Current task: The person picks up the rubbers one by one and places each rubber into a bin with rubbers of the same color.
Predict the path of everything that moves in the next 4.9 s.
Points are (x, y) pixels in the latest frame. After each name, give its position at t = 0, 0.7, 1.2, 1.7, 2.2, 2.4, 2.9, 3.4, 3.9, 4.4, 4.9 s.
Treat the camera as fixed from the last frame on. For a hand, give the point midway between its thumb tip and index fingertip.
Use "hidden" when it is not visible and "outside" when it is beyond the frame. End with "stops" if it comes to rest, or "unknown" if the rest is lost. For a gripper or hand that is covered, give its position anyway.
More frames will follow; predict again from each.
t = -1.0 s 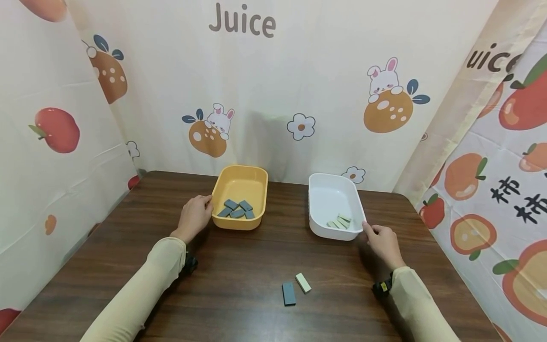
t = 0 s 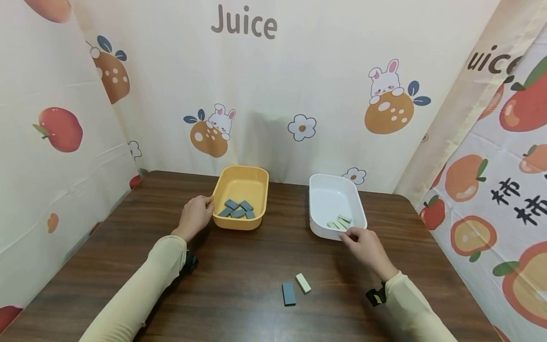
pale green rubber: (303, 283) (303, 283) (303, 282) (302, 282) (304, 275) (305, 271) (313, 253) (320, 235) (328, 221) (329, 215) (318, 217)
right hand: (343, 240) (308, 274) (297, 289) (297, 287) (303, 280) (304, 275) (312, 257) (319, 239) (328, 224) (329, 217) (318, 220)

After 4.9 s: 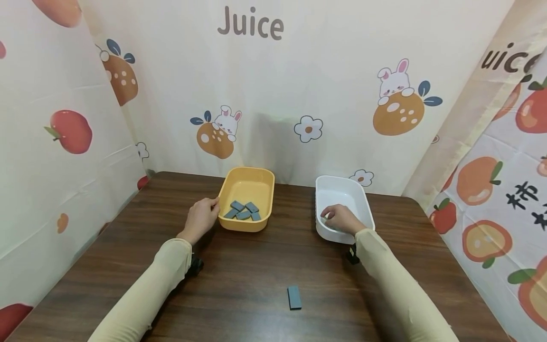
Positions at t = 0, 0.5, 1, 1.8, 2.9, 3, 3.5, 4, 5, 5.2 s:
left hand: (217, 202) (217, 202) (217, 202) (217, 202) (216, 202) (217, 203) (216, 202) (220, 200) (257, 216) (266, 223)
right hand: (325, 222) (323, 221) (333, 215) (358, 216) (376, 227) (376, 228) stops

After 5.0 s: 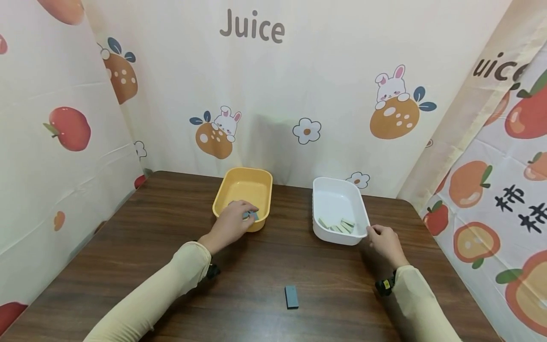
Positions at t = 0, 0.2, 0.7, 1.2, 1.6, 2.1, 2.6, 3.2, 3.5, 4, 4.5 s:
blue-grey rubber: (291, 296) (291, 296) (291, 296) (291, 296) (291, 296) (292, 298) (292, 292) (289, 277) (287, 267) (280, 246) (269, 227)
left hand: (256, 215) (265, 222) (285, 244) (298, 275) (302, 298) (300, 313) (297, 303) (295, 286) (293, 274) (285, 252) (275, 233)

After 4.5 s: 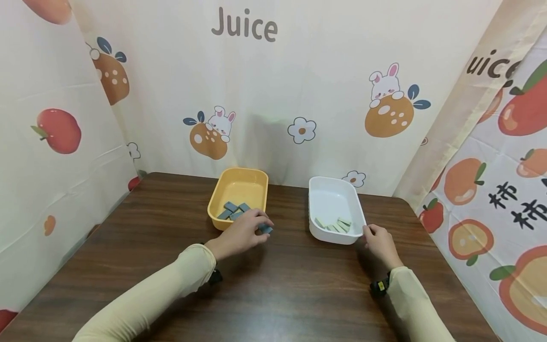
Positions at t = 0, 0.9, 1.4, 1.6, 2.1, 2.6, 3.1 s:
blue-grey rubber: (265, 228) (250, 203) (251, 199) (254, 198) (256, 201) (254, 203) (251, 205)
left hand: (270, 233) (255, 208) (255, 204) (256, 204) (258, 206) (256, 207) (244, 206)

